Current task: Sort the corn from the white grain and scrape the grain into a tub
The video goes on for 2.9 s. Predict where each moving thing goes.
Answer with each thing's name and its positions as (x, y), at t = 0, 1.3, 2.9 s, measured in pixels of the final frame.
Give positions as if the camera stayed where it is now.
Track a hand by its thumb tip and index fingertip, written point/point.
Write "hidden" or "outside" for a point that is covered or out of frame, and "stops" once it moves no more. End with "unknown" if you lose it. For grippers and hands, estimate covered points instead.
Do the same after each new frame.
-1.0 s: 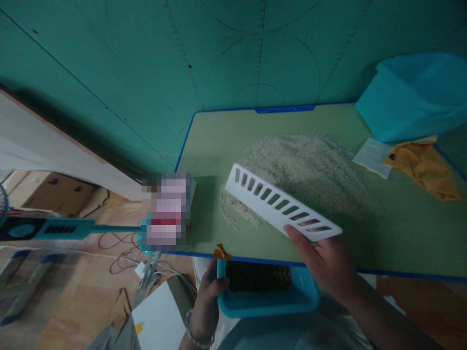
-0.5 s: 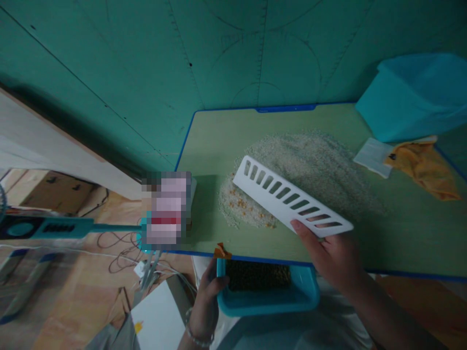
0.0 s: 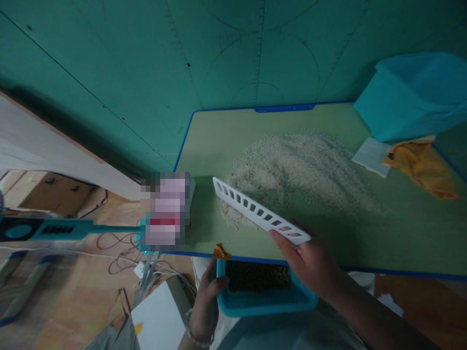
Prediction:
white slotted plastic scraper: (260, 213) (279, 194) (385, 173)
pile of white grain mixed with corn: (294, 176) (292, 177) (282, 178)
right hand: (275, 233)/(268, 233) (285, 218)/(282, 221) (378, 197)/(388, 183)

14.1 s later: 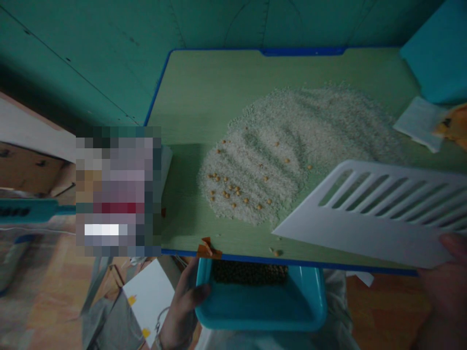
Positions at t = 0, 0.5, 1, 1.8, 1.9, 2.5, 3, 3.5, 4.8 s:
white slotted plastic scraper: hidden hidden (406, 212) (411, 207) (423, 207) (421, 212) (410, 229) (399, 225) (391, 229)
teal tub holding kernels: (260, 292) (260, 296) (263, 298) (257, 286) (255, 285) (243, 291) (242, 291) (248, 286) hidden
left hand: (204, 281)/(205, 253) (202, 293)/(204, 258) (205, 311)/(210, 276) (210, 308)/(210, 264) (210, 309)/(209, 267) (191, 314)/(192, 276) (196, 319)/(196, 276) (208, 276)/(205, 266) unknown

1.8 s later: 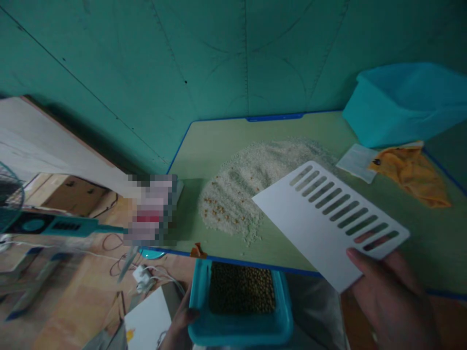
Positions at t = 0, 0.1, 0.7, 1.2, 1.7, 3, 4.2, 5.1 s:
white slotted plastic scraper: (332, 222) (333, 220) (325, 223) (318, 233) (314, 231) (313, 235) (310, 200) (295, 202)
teal tub holding kernels: (242, 299) (241, 300) (228, 303) (228, 302) (231, 295) hidden (233, 296) (231, 298)
left hand: (198, 310)/(204, 276) (199, 312)/(204, 279) (183, 312)/(188, 283) (187, 318)/(191, 284) (199, 281)/(199, 273) unknown
right hand: (346, 243)/(351, 228) (341, 241)/(348, 225) (339, 251)/(352, 230) (334, 266)/(342, 239) (329, 258)/(337, 232) (328, 256)/(339, 231) (324, 217)/(334, 196) (307, 214)/(316, 196)

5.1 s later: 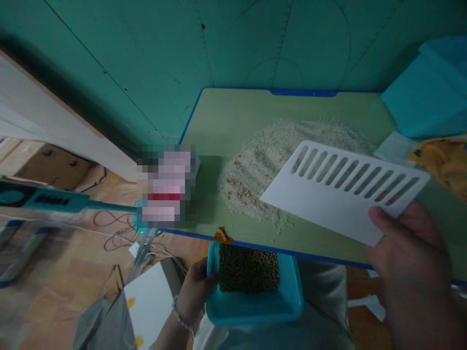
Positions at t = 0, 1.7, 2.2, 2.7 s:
teal tub holding kernels: (253, 282) (260, 275) stops
left hand: (220, 280)/(223, 272) (202, 233)/(217, 234) (203, 232)/(214, 232) (206, 235)/(216, 236)

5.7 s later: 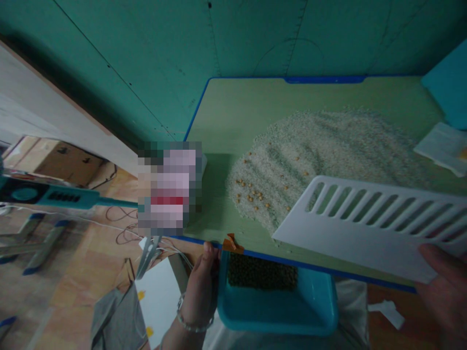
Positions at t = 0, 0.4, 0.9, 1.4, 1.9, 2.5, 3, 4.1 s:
white slotted plastic scraper: (378, 226) (379, 223) (374, 227) (370, 231) (366, 238) (383, 182) hidden (248, 193)
pile of white grain mixed with corn: (321, 160) (321, 160) (321, 160) (321, 160) (321, 160) (321, 160) hidden (345, 161)
left hand: (216, 243)/(233, 240) (215, 243)/(228, 245) (215, 243)/(229, 242) (216, 241)/(232, 241) (214, 242)/(230, 244) (217, 243)/(230, 243) (214, 244)/(221, 255) (218, 246)/(222, 239)
right hand: (403, 233)/(412, 213) (413, 236)/(416, 210) (405, 237)/(413, 214) (398, 244)/(399, 222) (398, 249)/(402, 224) (397, 210)/(426, 177) unknown

